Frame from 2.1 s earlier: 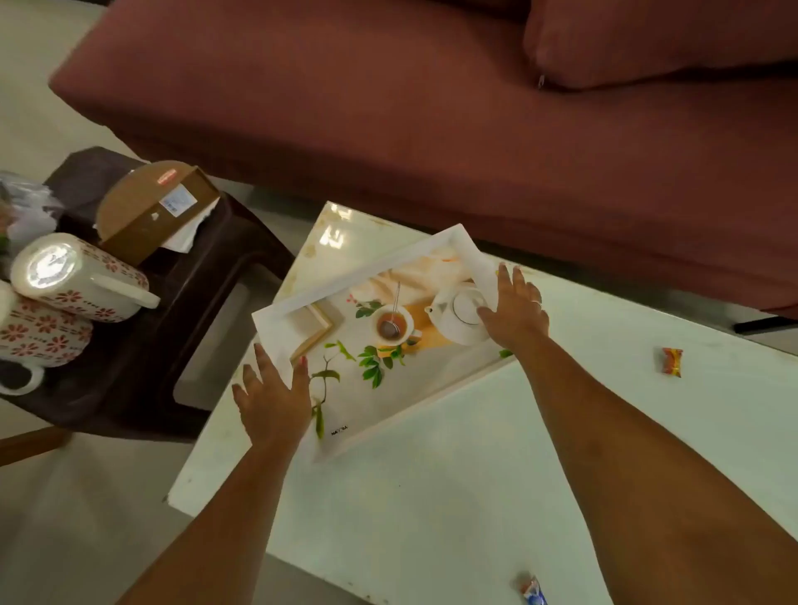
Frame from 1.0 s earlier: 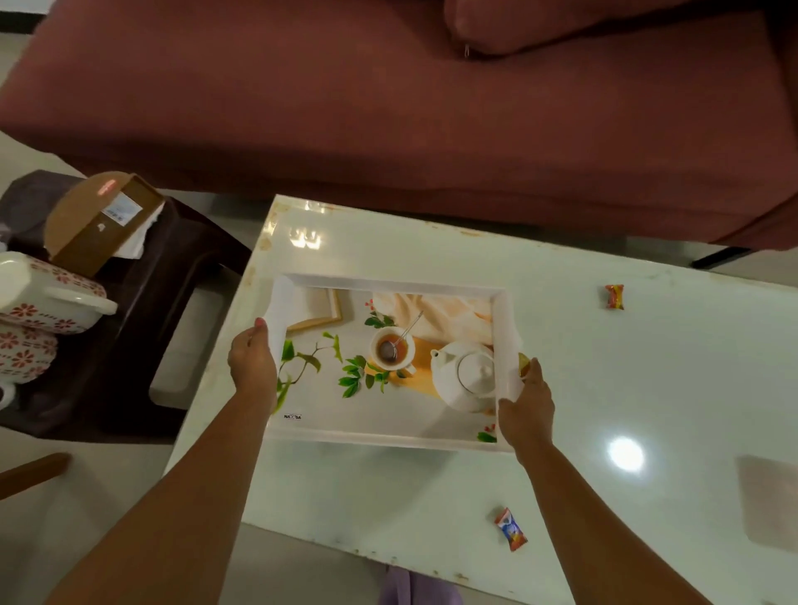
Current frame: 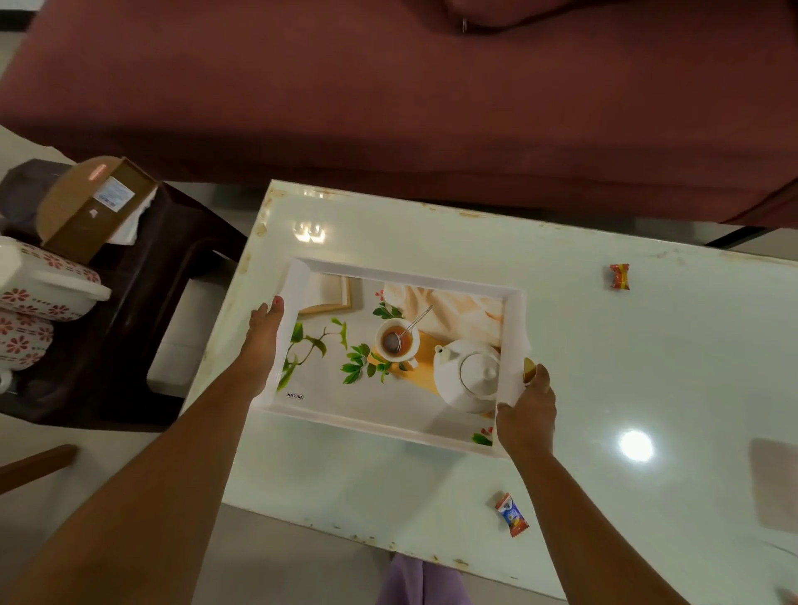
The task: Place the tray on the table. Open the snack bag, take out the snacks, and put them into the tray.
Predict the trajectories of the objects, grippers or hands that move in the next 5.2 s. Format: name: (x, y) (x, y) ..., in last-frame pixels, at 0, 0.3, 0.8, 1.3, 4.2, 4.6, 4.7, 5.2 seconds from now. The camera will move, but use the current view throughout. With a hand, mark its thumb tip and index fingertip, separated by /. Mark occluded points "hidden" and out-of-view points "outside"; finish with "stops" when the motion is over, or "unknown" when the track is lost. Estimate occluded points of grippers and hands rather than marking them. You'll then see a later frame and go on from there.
white tray with tea print: (391, 357) (418, 318) stops
clear zip bag with blue seal: outside outside outside outside (129, 114) (229, 365) (257, 425) (312, 524)
left hand: (275, 298)/(264, 307) (290, 292)/(264, 285) (116, 290)/(91, 274) outside unknown
right hand: (504, 409)/(537, 368) (474, 382)/(529, 341) (222, 302)/(257, 235) outside unknown

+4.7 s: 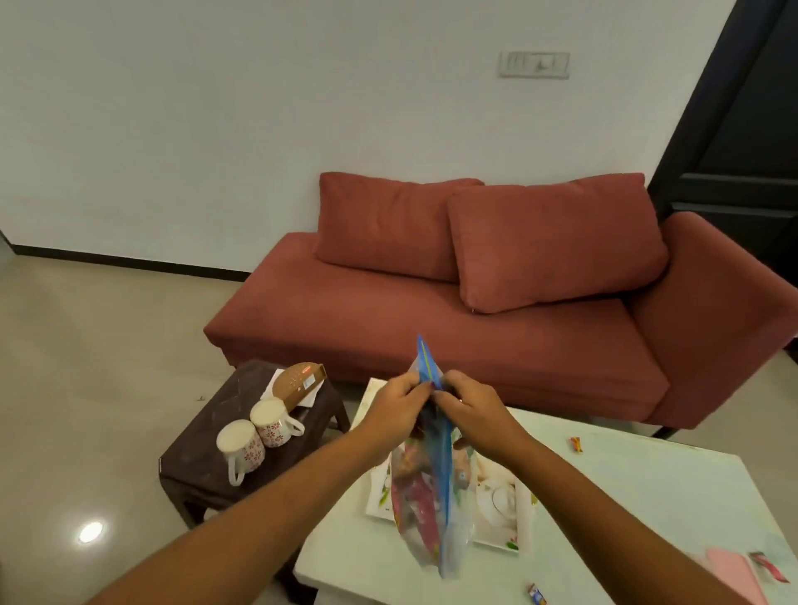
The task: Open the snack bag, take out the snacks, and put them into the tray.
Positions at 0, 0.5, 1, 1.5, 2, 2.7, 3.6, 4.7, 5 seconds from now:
clear zip bag with blue seal: (431, 468) (445, 519) (398, 487) (395, 457) (429, 403) (454, 378) (461, 370) (506, 431) (481, 420)
pink snack packet: hidden hidden hidden hidden hidden (453, 350) (459, 352) (499, 414) (471, 406)
left hand: (428, 380)/(435, 395) (425, 392)/(431, 421) (399, 378)/(406, 401) (397, 362)/(401, 381) (431, 344)/(436, 361) (438, 337)/(446, 346) (465, 357)/(461, 370) (461, 414)/(460, 395) (465, 409)/(453, 378)
right hand: (435, 395)/(435, 408) (435, 401)/(428, 419) (415, 380)/(410, 390) (426, 362)/(424, 374) (440, 344)/(442, 357) (464, 355)/(466, 368) (472, 369)/(475, 367) (531, 408)/(533, 406) (518, 419)/(524, 400)

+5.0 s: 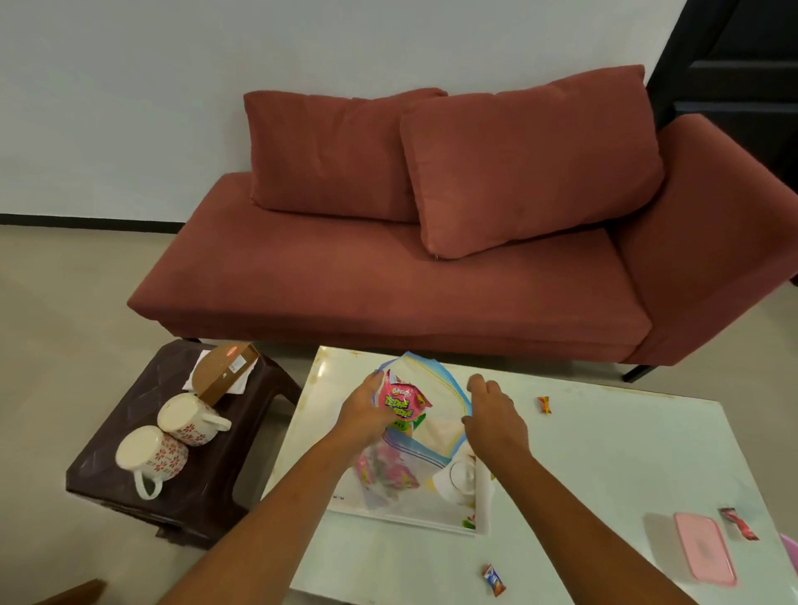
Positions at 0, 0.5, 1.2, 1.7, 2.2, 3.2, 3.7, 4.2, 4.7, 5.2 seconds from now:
clear zip bag with blue seal: (409, 430) (406, 427) (366, 375) (338, 408) (342, 409) (340, 407) (333, 409) (328, 407) stops
pink snack packet: (403, 405) (392, 404) (357, 351) (369, 397) (473, 441) stops
green snack packet: hidden hidden hidden (311, 374) (330, 380) (331, 380) (325, 375) (332, 375) (451, 424) (467, 489)
pink snack packet: hidden hidden (323, 370) (302, 400) (306, 402) (304, 401) (299, 399) (296, 398) (304, 400) (306, 399)
left hand: (392, 415)/(382, 371) (392, 413)/(379, 372) (342, 359)/(338, 318) (348, 392)/(345, 352) (366, 403)/(365, 360) (354, 398)/(358, 357) (335, 395)/(342, 355) (334, 386)/(334, 349) (350, 387)/(354, 362) (421, 481)/(427, 465)
right hand: (462, 416)/(470, 391) (393, 420)/(409, 388) (346, 353)/(351, 351) (364, 393)/(372, 392) (476, 434)/(485, 438) (359, 396)/(353, 390) (341, 395)/(345, 390) (345, 387)/(341, 386) (485, 454)/(474, 429) (498, 528)/(489, 506)

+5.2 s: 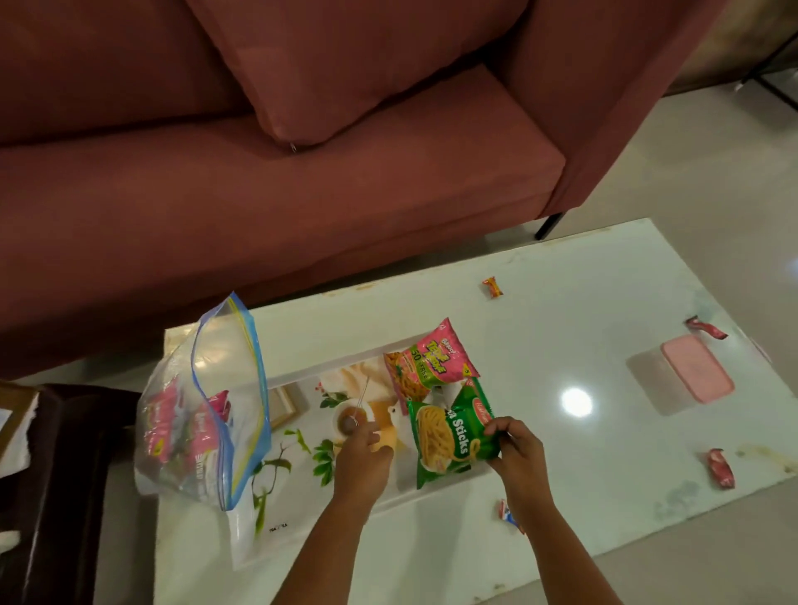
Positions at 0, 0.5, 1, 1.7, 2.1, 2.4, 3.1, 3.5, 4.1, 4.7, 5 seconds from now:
clear zip bag with blue seal: (206, 409) (206, 409) (206, 409) (207, 407) (242, 409) (239, 411) (185, 424) (232, 424) stops
pink snack packet: (208, 430) (208, 430) (208, 430) (208, 430) (212, 435) (202, 443) (368, 364) (387, 395) (399, 383) stops
pink snack packet: (160, 422) (160, 422) (160, 422) (160, 422) (166, 416) (170, 409) (194, 421) stops
left hand: (387, 451)/(387, 426) (444, 466)/(426, 419) (438, 481)/(417, 428) (116, 436)/(107, 423) (138, 431)/(141, 424) (148, 424)/(149, 419) (246, 373)/(218, 330) (377, 419)/(356, 375) (396, 406)/(377, 371) (405, 409)/(375, 375) (378, 396)/(353, 360)
right hand: (504, 459)/(486, 439) (477, 446)/(473, 420) (432, 451)/(439, 403) (202, 408)/(184, 395) (215, 400)/(221, 397) (187, 415)/(180, 424) (394, 327)/(369, 335) (404, 364)/(387, 367) (391, 383)/(402, 349) (395, 372)/(406, 340) (388, 356)/(396, 331)

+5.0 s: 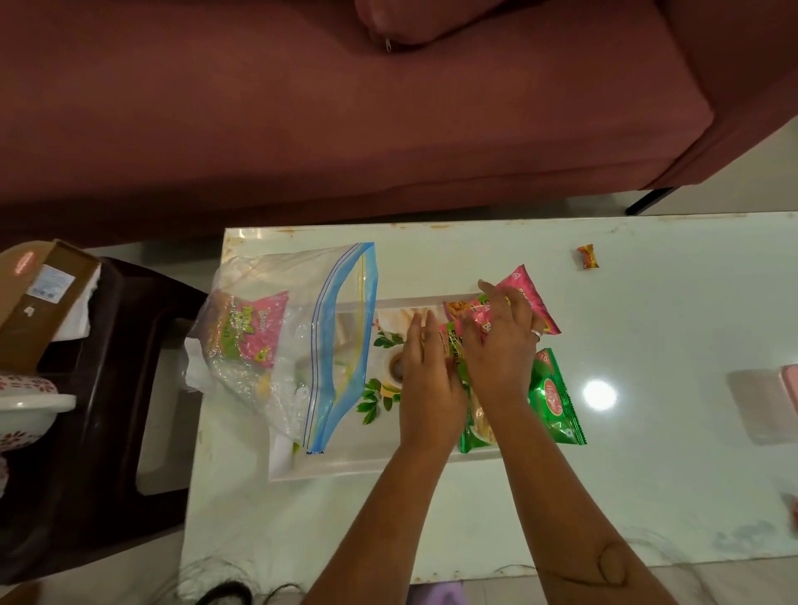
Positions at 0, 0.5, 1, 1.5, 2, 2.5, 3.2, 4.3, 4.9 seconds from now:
clear zip bag with blue seal: (287, 343) (282, 351) (297, 348) (291, 349) (286, 355) (286, 355) (286, 355) (269, 342) hidden
pink snack packet: (464, 331) (464, 331) (464, 331) (464, 331) (464, 331) (464, 331) (461, 315) (451, 317) (451, 317)
pink snack packet: (247, 328) (247, 328) (248, 337) (323, 379) (507, 427) (473, 416) (462, 412) (473, 405) (473, 405)
left hand: (452, 351)/(431, 305) (176, 341)/(159, 327) (219, 343)/(217, 328) (236, 321)/(203, 314) (474, 407)/(479, 372) (447, 380)/(463, 365) (443, 349)/(438, 290) (272, 382)/(263, 359) unknown
right hand: (469, 310)/(482, 283) (256, 353)/(268, 305) (265, 330)/(250, 328) (334, 365)/(331, 353) (526, 410)/(524, 392) (493, 396)/(486, 381) (503, 392)/(490, 367) (319, 328)/(325, 329) unknown

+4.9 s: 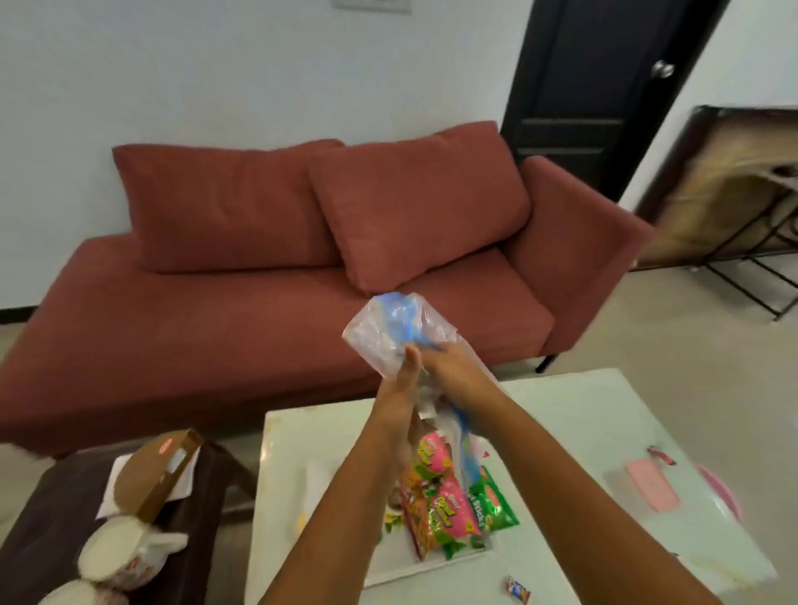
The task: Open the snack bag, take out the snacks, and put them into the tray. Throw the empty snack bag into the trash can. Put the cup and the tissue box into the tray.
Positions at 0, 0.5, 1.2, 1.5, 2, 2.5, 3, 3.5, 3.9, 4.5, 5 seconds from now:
clear zip bag with blue seal: (411, 362) (702, 406) outside outside outside (737, 491) (694, 492) (713, 495) (713, 495) hidden hidden
left hand: (422, 349)/(446, 360) (695, 332)/(687, 341) outside outside outside (751, 476)/(739, 479) (725, 490)/(701, 492) (718, 442)/(708, 432) (584, 475)/(576, 466) outside outside
right hand: (416, 359)/(410, 374) (795, 476)/outside outside outside outside (746, 485)/(741, 491) (706, 510)/(699, 483) (736, 447)/(724, 429) (614, 477)/(604, 459) (355, 573)/(340, 559) (139, 548)/(119, 515)

